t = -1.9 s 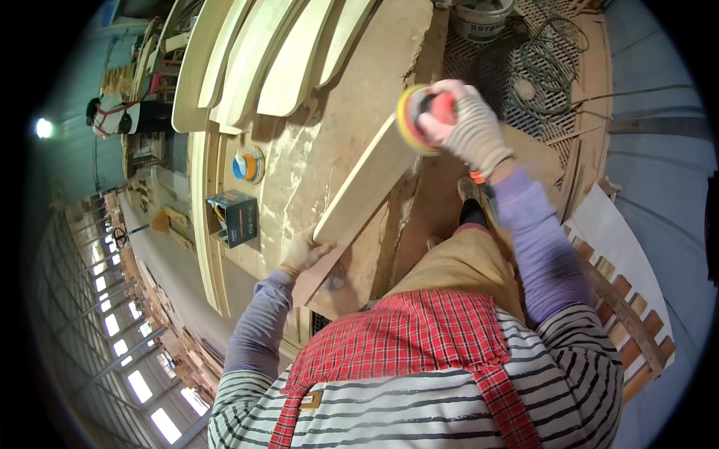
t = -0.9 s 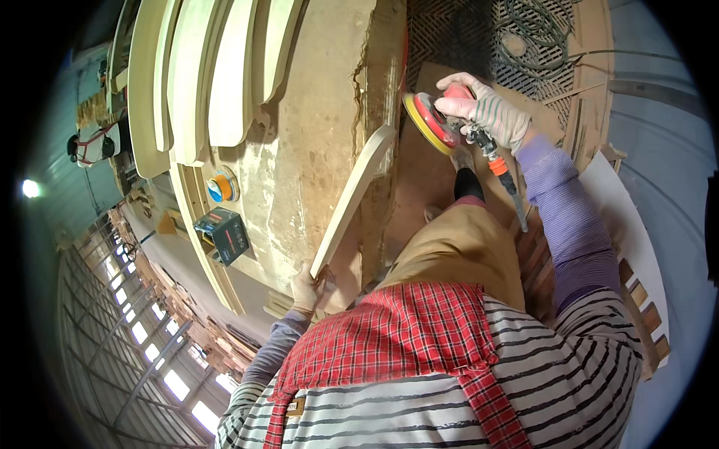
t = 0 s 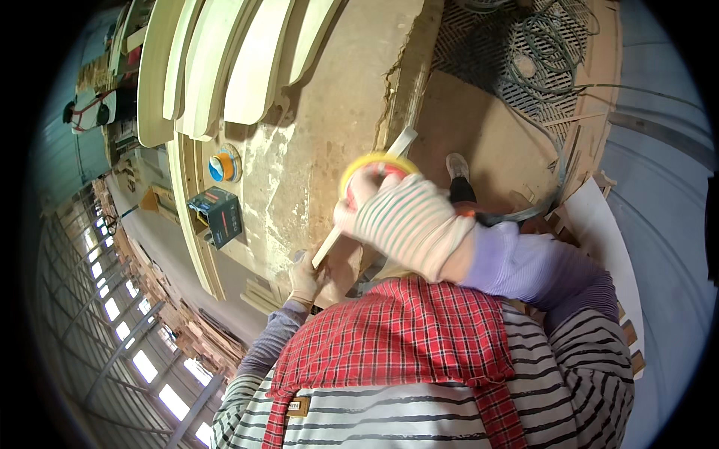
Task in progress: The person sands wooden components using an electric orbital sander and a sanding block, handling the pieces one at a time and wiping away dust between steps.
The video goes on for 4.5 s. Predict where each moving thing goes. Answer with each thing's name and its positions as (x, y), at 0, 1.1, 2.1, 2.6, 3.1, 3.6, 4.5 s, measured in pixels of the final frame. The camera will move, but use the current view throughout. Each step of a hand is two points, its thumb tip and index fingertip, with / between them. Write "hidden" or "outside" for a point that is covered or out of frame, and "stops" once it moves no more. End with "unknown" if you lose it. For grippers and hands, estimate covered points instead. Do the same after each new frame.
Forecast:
red and yellow orbital sander: (377, 180) (358, 209) (381, 164) (425, 121) (376, 165) (381, 131) (301, 291)
curved pale wooden plank: (337, 236) (343, 227) (344, 226) (352, 223) (344, 227) (348, 226) (349, 211)
left hand: (327, 261)/(323, 245) (329, 254)/(324, 239) (326, 264)/(322, 246) (327, 267)/(321, 247) (326, 264)/(322, 246) (330, 259)/(325, 243) (315, 291)/(310, 278)
right hand: (375, 218)/(358, 202) (352, 235)/(348, 213) (378, 199)/(370, 183) (417, 107)/(420, 101) (376, 205)/(365, 185) (377, 135)/(371, 108) (309, 304)/(302, 293)

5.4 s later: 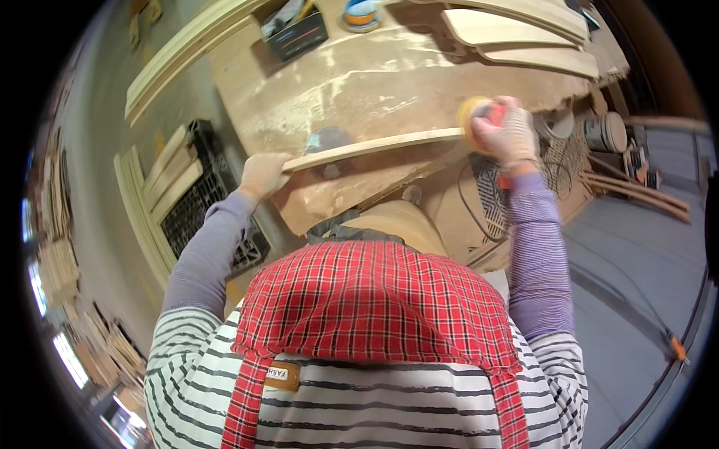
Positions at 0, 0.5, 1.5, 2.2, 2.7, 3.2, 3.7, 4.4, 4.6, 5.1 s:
red and yellow orbital sander: (483, 121) (312, 162) (462, 131) (481, 128) (540, 159) (532, 156) (428, 149) (471, 131) (439, 121) (476, 130)
curved pale wooden plank: (380, 146) (394, 140) (358, 147) (409, 136) (290, 47) (327, 156) (358, 138) (371, 136) (365, 129) (364, 130)
left hand: (292, 174)/(295, 162) (287, 170)/(295, 157) (284, 174)/(287, 159) (413, 145)/(402, 133) outside/(268, 4) (269, 151)/(252, 156) (358, 147)/(361, 137) (353, 142)/(358, 126) (358, 136)/(366, 120) (347, 138)/(356, 120)
right hand: (481, 118)/(499, 102) (321, 169)/(320, 152) (455, 128)/(478, 108) (480, 133)/(493, 115) (540, 159)/(551, 145) (531, 159)/(546, 140) (427, 168)/(424, 144) (464, 134)/(473, 125) (419, 138)/(430, 116) (471, 136)/(484, 129)

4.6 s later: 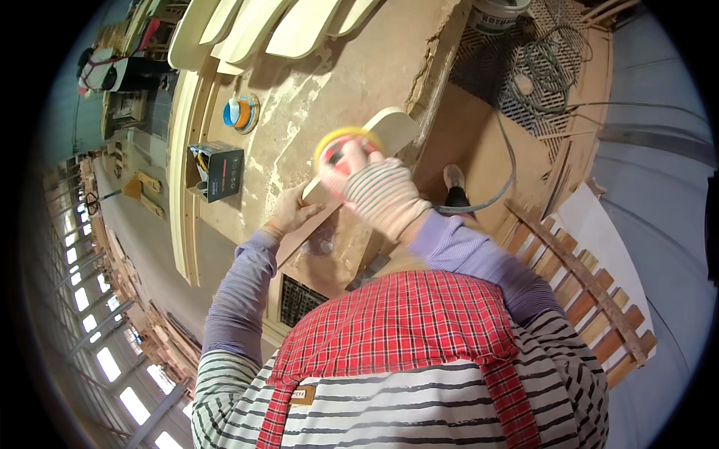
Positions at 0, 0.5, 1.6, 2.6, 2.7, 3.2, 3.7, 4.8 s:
red and yellow orbital sander: (346, 157) (393, 121) (434, 149) (454, 91) (482, 97) (519, 189) (433, 155) (484, 126)
curved pale wooden plank: (325, 195) (331, 190) (368, 166) (373, 166) (372, 168) (363, 159) (373, 167) (373, 161)
left hand: (323, 207)/(320, 187) (321, 210)/(319, 189) (382, 192)/(356, 142) (383, 191)/(356, 143) (383, 191)/(356, 142) (374, 181)/(365, 139) (369, 154)/(365, 141) (354, 153)/(350, 148)
right hand: (344, 189)/(332, 164) (393, 134)/(402, 110) (427, 170)/(426, 149) (445, 85)/(445, 72) (476, 87)/(479, 80) (519, 192)/(531, 169) (428, 175)/(424, 152) (481, 135)/(496, 113)

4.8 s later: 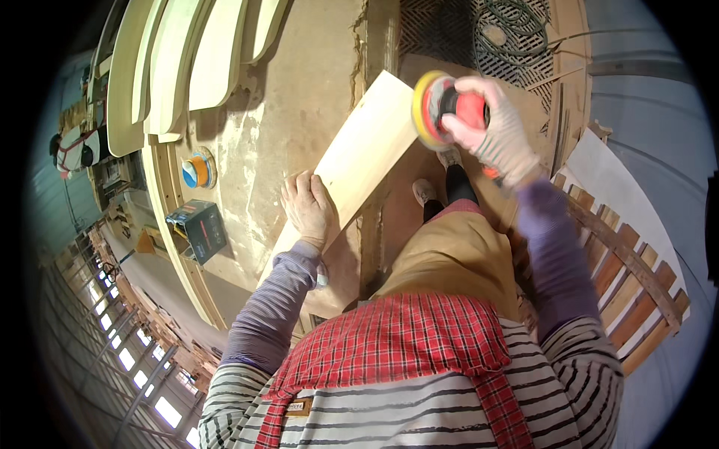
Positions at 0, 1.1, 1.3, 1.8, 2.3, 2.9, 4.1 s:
red and yellow orbital sander: (449, 110) (443, 112) (382, 198) (450, 175) (287, 226) (316, 198) (379, 62)
curved pale wooden plank: (340, 180) (341, 173) (339, 166) (314, 179) (300, 223) (316, 195) (329, 187)
left hand: (317, 178)/(313, 172) (317, 178)/(313, 173) (338, 180)/(313, 162) (315, 204)/(311, 172) (295, 256)/(288, 244) (309, 222)/(297, 210) (307, 238)/(300, 222)
right hand: (449, 122)/(461, 90) (439, 128)/(459, 95) (396, 224)/(384, 197) (454, 189)/(468, 141) (297, 238)/(286, 222) (325, 227)/(306, 204) (378, 60)/(372, 37)

